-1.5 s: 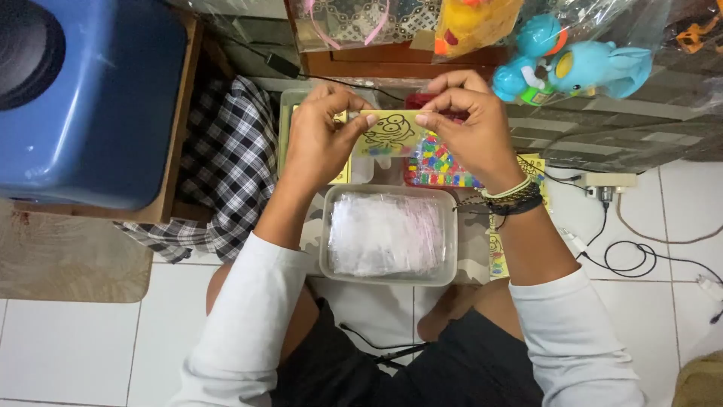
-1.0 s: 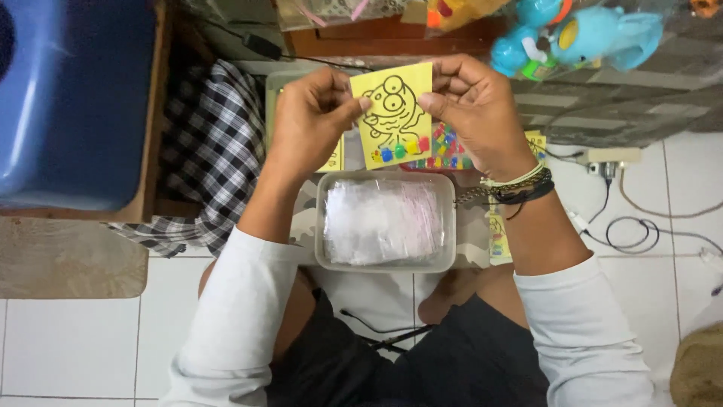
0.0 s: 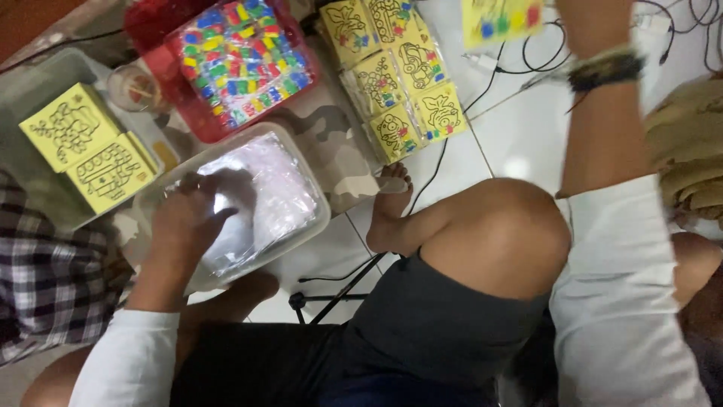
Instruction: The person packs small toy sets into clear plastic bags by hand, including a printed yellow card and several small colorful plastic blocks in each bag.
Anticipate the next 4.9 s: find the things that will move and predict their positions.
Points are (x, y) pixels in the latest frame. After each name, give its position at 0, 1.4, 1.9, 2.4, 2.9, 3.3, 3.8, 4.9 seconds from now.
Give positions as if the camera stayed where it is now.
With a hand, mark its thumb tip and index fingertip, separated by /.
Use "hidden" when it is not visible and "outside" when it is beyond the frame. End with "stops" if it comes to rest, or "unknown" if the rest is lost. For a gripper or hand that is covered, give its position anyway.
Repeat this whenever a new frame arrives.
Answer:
clear plastic bag: hidden (245, 189) (229, 202) (129, 200) outside outside outside outside
yellow card with flower bouquet drawing: (68, 127) (68, 127) (68, 127) (68, 127) (68, 127) (68, 127) hidden (48, 119)
left hand: (231, 213)/(217, 180) (240, 208)/(241, 202) (213, 222)/(211, 213) (160, 217)/(175, 204) (27, 223)/(19, 225) outside outside outside

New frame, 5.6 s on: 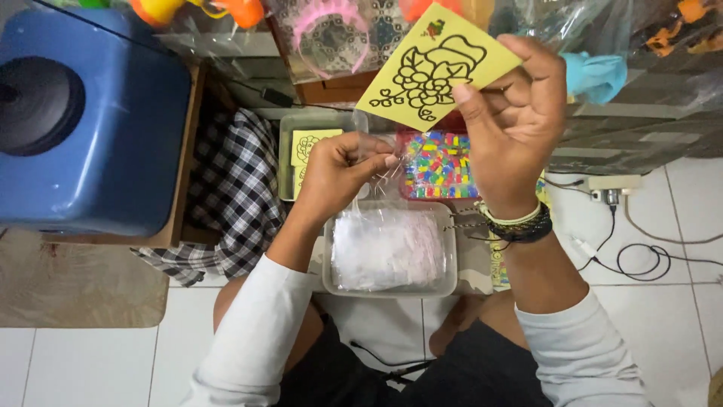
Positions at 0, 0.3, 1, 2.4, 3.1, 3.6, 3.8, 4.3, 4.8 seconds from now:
clear plastic bag: (382, 164) (371, 169) (364, 154) (372, 137) (348, 125) (344, 124) (346, 121) (386, 128) (394, 141)
yellow card with flower bouquet drawing: (435, 70) (415, 74) (378, 118) (366, 160) (342, 145) (337, 141) (339, 144) (376, 144) (385, 155)
strip of small colorful blocks: hidden hidden hidden hidden hidden (431, 138) (428, 129) (450, 89) (409, 123)
left hand: (392, 160)/(390, 155) (382, 159)/(381, 156) (372, 164)/(370, 165) (360, 162)/(366, 150) (336, 147)/(339, 136) (331, 145)/(333, 134) (334, 146)/(336, 130) (365, 150)/(358, 145) (374, 161)/(368, 159)
right hand: (459, 89)/(510, 40) (441, 94)/(485, 31) (421, 108)/(419, 84) (408, 128)/(408, 125) (417, 146)/(423, 133) (430, 140)/(429, 137) (441, 126)/(439, 122) (473, 90)/(479, 75) (426, 125)/(423, 116)

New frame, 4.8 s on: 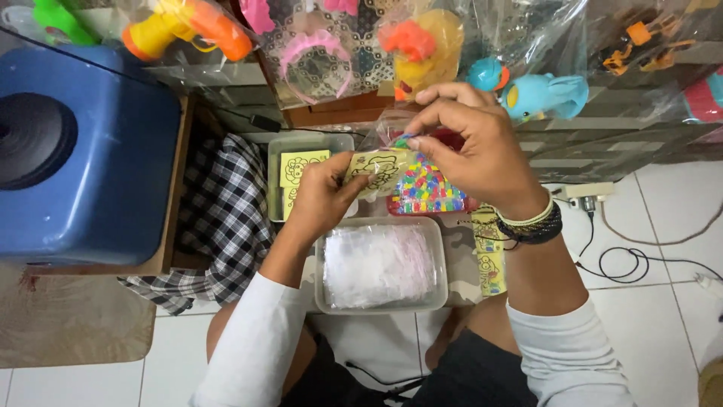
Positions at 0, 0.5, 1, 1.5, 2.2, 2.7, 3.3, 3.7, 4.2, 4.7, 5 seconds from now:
clear plastic bag: (386, 158) (382, 160) (380, 164) (317, 125) (303, 125) (306, 127) (317, 130) (381, 143) (388, 167) stops
yellow card with flower bouquet drawing: (378, 172) (376, 177) (377, 183) (318, 139) (303, 136) (306, 139) (318, 144) (374, 161) (382, 182) stops
strip of small colorful blocks: (401, 142) (401, 146) (388, 170) (328, 140) (306, 140) (311, 142) (326, 145) (376, 165) (387, 185) (382, 180) (381, 181)
thin wooden stick: hidden hidden hidden hidden hidden hidden (384, 130) (427, 120) (391, 156) (415, 132) (396, 154)
left hand: (368, 178)/(362, 177) (368, 183)/(364, 181) (372, 185)/(375, 174) (314, 141)/(310, 129) (294, 143)/(288, 125) (297, 144)/(290, 127) (311, 144)/(307, 131) (360, 165)/(358, 153) (374, 183)/(375, 170) stops
right hand: (417, 143)/(414, 135) (419, 141)/(418, 131) (401, 147)/(387, 132) (390, 124)/(388, 117) (360, 159)/(384, 135) (370, 162)/(377, 152) (386, 131)/(387, 110) (442, 113)/(458, 99) (398, 148)/(398, 135) (431, 123)/(438, 115) (407, 148)/(406, 136)

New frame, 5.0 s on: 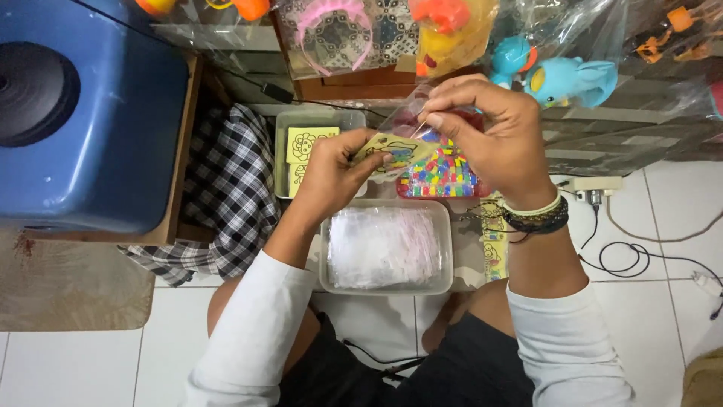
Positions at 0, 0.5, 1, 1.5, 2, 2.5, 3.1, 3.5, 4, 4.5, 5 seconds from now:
clear plastic bag: (401, 140) (408, 132) (407, 136) (403, 149) (403, 136) (397, 144) (396, 129) (397, 129) (396, 136) (390, 150) (394, 151)
strip of small colorful blocks: (398, 158) (400, 151) (403, 155) (409, 168) (409, 161) (391, 181) (393, 173) (390, 173) (391, 169) (386, 168) (396, 182)
thin wooden stick: (419, 129) (457, 96) (422, 129) hidden hidden hidden hidden hidden hidden hidden hidden
left hand: (386, 159)/(387, 146) (384, 154)/(387, 142) (388, 159)/(389, 147) (395, 161)/(398, 149) (395, 158)/(398, 142) (379, 136)/(384, 137) (360, 119)/(335, 75) (380, 138)/(383, 116) (383, 134)/(387, 115) (376, 141)/(369, 137) (369, 140)/(368, 129)
right hand: (431, 122)/(432, 109) (475, 86)/(493, 76) (432, 125)/(432, 110) (412, 132)/(408, 127) (433, 137)/(433, 133) (416, 143)/(433, 66) (430, 102)/(420, 122) (432, 104)/(426, 103) (409, 137)/(413, 113) (415, 144)/(419, 139) (420, 134)/(420, 114)

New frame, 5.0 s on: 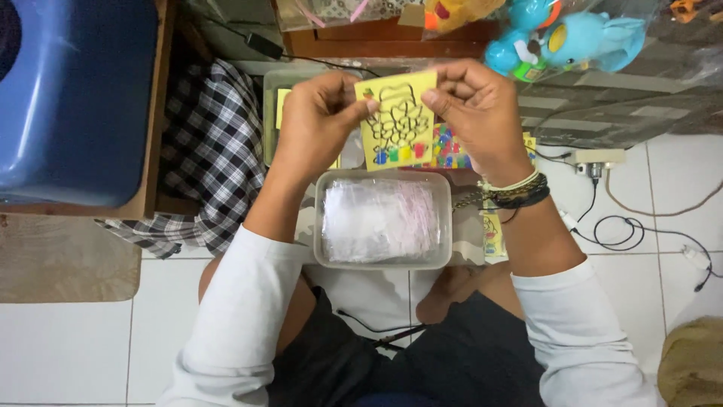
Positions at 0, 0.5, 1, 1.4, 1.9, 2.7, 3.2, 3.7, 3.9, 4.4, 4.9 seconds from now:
clear plastic bag: (396, 120) (454, 105) (568, 133) (491, 158) (507, 155) (527, 147) (527, 147) (527, 147) (527, 147) (527, 147) hidden
yellow card with flower bouquet drawing: (396, 120) (454, 105) (569, 134) (491, 158) (507, 155) (527, 147) (527, 147) (527, 147) (527, 147) (527, 147) hidden
strip of small colorful blocks: (399, 154) (479, 139) (579, 160) (495, 177) (508, 164) hidden hidden hidden hidden hidden hidden
clear plastic bag: hidden hidden hidden hidden hidden (377, 189) (392, 134) (390, 91) (393, 104) (365, 66) (256, 31)
left hand: (371, 105)/(370, 93) (399, 131)/(399, 122) (341, 217)/(332, 202) (343, 230)/(328, 210) (340, 231)/(334, 197) (364, 194)/(368, 188) (370, 143)/(369, 123) (380, 129)/(386, 101) (378, 122)/(382, 111) (344, 92)/(346, 79) (247, 72)/(237, 55)
right hand: (427, 100)/(428, 77) (498, 97)/(501, 78) (598, 135)/(604, 127) (506, 162)/(508, 153) (526, 152)/(536, 146) (562, 68)/(568, 57) (416, 134)/(417, 91) (416, 100)/(442, 53) (406, 118)/(428, 69) (423, 93)/(422, 84) (316, 126)/(312, 120)

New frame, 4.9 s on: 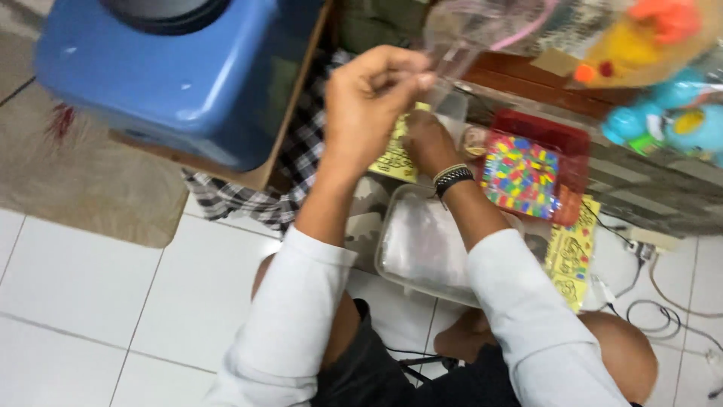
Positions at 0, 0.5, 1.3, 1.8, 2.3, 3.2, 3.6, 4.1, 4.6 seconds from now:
clear plastic bag: (458, 51) (453, 56) (491, 80) (568, 182) (563, 174) (557, 182) (564, 159) (521, 127) (526, 124)
yellow card with smiling flower drawing: (404, 122) (449, 125) (569, 134) outside outside (548, 195) (551, 180) (512, 144) (517, 139)
left hand: (427, 85)/(425, 66) (432, 81)/(430, 65) (478, 98)/(473, 82) (566, 180)/(569, 165) (561, 184)/(569, 165) (553, 178)/(558, 166) (526, 187)/(532, 170) (496, 147)/(503, 133) (500, 142)/(511, 126)
right hand: (409, 138)/(407, 131) (394, 132)/(395, 129) (600, 144)/(598, 121) outside outside (582, 202)/(592, 176) (605, 162)/(607, 163) (531, 182)/(532, 170) (537, 181)/(529, 173)

